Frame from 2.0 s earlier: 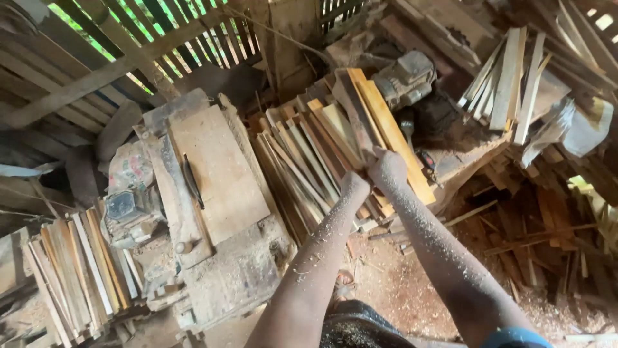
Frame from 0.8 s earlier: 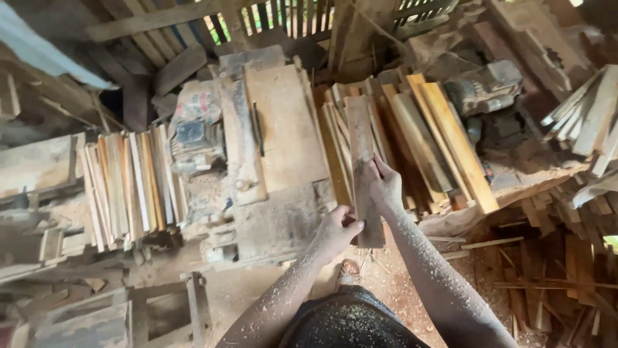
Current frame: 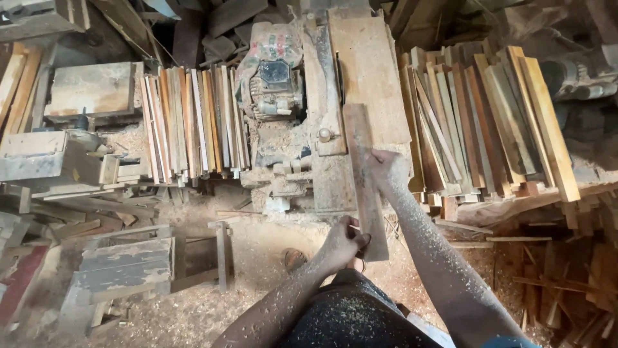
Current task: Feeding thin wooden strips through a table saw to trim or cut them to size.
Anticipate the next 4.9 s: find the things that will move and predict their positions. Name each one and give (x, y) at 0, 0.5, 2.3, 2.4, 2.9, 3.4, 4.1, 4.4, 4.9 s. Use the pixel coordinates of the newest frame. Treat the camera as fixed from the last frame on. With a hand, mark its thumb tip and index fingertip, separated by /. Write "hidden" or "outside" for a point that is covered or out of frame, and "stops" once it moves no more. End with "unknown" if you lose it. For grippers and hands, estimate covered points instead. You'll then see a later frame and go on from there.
grey-brown wooden plank: (365, 182) (358, 173) (359, 151) (359, 156) (385, 138) (367, 183) (363, 166) (361, 147) (352, 115)
left hand: (369, 236)/(359, 229) (387, 257)/(356, 201) (371, 194)/(358, 188) (370, 200)/(357, 198) (364, 170)/(353, 161) (378, 235)/(362, 222) (368, 252)/(365, 197) (363, 231)/(358, 180) (359, 183)/(354, 143)
right hand: (365, 152)/(369, 149) (359, 151)/(364, 147) (366, 165)/(367, 165) (369, 171)/(370, 170) (379, 140)/(395, 152) (360, 163)/(368, 174) (362, 147)/(362, 142) (355, 132)/(355, 128) (348, 135)/(354, 130)

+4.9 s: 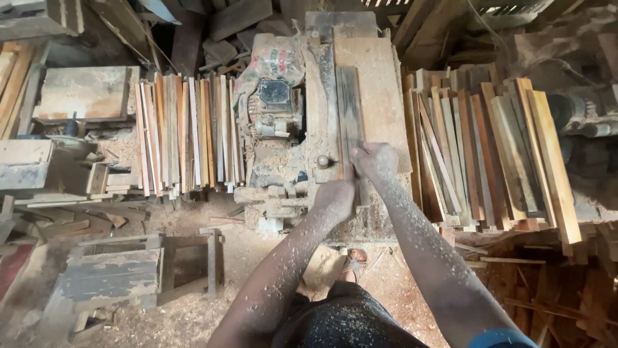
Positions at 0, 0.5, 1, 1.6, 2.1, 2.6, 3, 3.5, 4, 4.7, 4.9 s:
grey-brown wooden plank: (351, 135) (359, 187) (409, 188) (370, 209) (356, 206) (353, 184) (351, 159) (352, 134) (353, 132) (391, 179) (424, 115)
thin grey wooden strip: hidden hidden (386, 165) (398, 156) stops
left hand: (354, 207)/(351, 166) (358, 256)/(354, 239) (405, 247)/(393, 243) (377, 253)/(373, 252) (375, 301)/(347, 241) (355, 277)/(353, 224) (356, 244)/(353, 197) (355, 210)/(352, 197) (365, 208)/(356, 174) (363, 224)/(346, 226) (358, 240)/(344, 206)
right hand: (346, 155)/(353, 150) (359, 199)/(368, 206) (404, 202)/(410, 198) (372, 202)/(376, 201) (355, 173)/(354, 170) (347, 162)/(349, 159) (352, 172)/(354, 167) (351, 157)/(356, 153) (354, 156)/(357, 154) (387, 190)/(383, 185) (405, 137)/(411, 153)

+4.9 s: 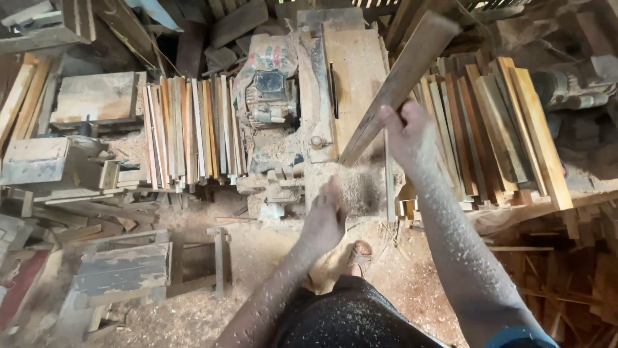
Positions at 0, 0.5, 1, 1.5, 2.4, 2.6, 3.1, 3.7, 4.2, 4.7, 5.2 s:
grey-brown wooden plank: (398, 89) (350, 191) (350, 180) (346, 152) (349, 161) (355, 194) (387, 162) (349, 193) (344, 175) (342, 155) (341, 133)
left hand: (347, 211)/(333, 182) (366, 242)/(355, 244) (360, 259)/(350, 205) (356, 227)/(347, 179) (356, 217)/(346, 211) (358, 246)/(351, 245) (389, 193)/(380, 193) (366, 239)/(357, 239) (350, 258)/(351, 208) (354, 239)/(346, 188) (352, 207)/(345, 201)
right hand: (382, 111)/(391, 126) (347, 164)/(351, 168) (348, 147)/(370, 153) (339, 138)/(344, 136) (352, 175)/(357, 187) (357, 206)/(367, 214) (385, 169)/(387, 168) (349, 164)/(341, 155) (342, 149)/(338, 142) (335, 136)/(336, 140) (345, 160)/(344, 161)

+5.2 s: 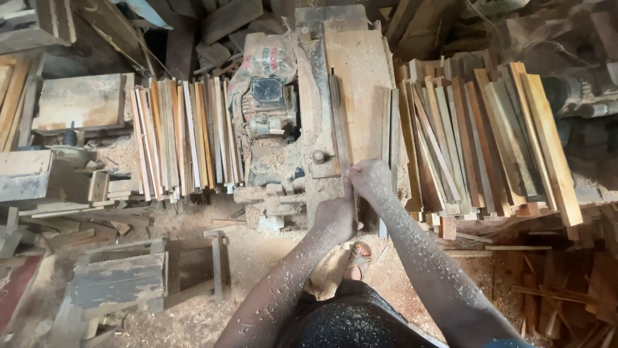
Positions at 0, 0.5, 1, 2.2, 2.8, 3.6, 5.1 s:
grey-brown wooden plank: (343, 147) (339, 126) (346, 174) (352, 203) (345, 172) (339, 126) (406, 161)
left hand: (355, 228)/(348, 219) (355, 201)/(340, 161) (355, 228)/(349, 232) (381, 290)/(357, 236) (363, 265)/(352, 210) (356, 202)/(342, 158) (391, 216)/(382, 212)
right hand: (347, 173)/(346, 174) (343, 149)/(342, 148) (358, 205)/(361, 206) (343, 180)/(346, 176) (340, 156)/(343, 152) (341, 146)/(341, 146) (404, 182)/(401, 177)

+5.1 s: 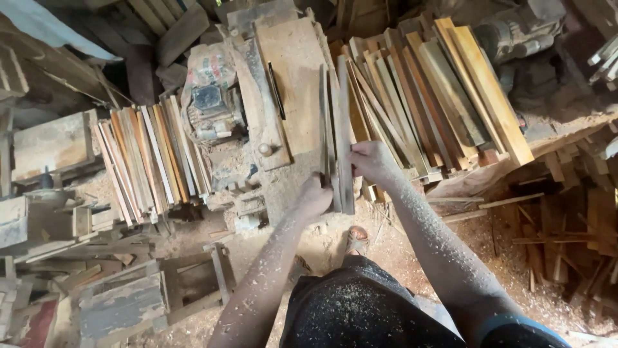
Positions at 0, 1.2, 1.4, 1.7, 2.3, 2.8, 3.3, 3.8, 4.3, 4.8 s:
grey-brown wooden plank: (345, 135) (274, 128) (195, 145) (114, 166) (129, 158) (111, 157) (127, 145) (160, 137) (146, 137) (150, 151)
left hand: (338, 190)/(333, 188) (295, 197)/(286, 181) (223, 209)/(217, 196) (146, 213)/(141, 204) (136, 197)/(131, 197) (142, 191)/(136, 194) (146, 178)/(141, 170) (143, 180)/(128, 175) (143, 199)/(131, 196) (141, 199)/(135, 200)
right hand: (346, 155)/(346, 151) (280, 176)/(284, 165) (210, 201)/(213, 184) (137, 208)/(142, 198) (154, 179)/(163, 173) (109, 189)/(142, 176) (140, 171)/(179, 164) (182, 170)/(194, 160) (156, 184)/(171, 177) (160, 185)/(174, 183)

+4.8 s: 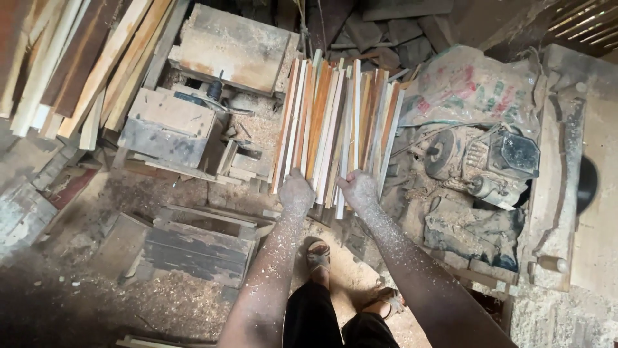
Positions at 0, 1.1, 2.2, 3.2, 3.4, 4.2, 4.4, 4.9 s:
orange-yellow wooden plank: outside outside outside outside (586, 347) (596, 334) (604, 319) (615, 293)
left hand: (310, 184)/(300, 178) outside outside outside outside outside outside outside/(607, 339)
right hand: (335, 180)/(346, 183) outside outside (611, 323)/(610, 311) (590, 313)/(584, 313) (587, 286)/(581, 280) (600, 279)/(590, 278) (597, 303)/(594, 295)

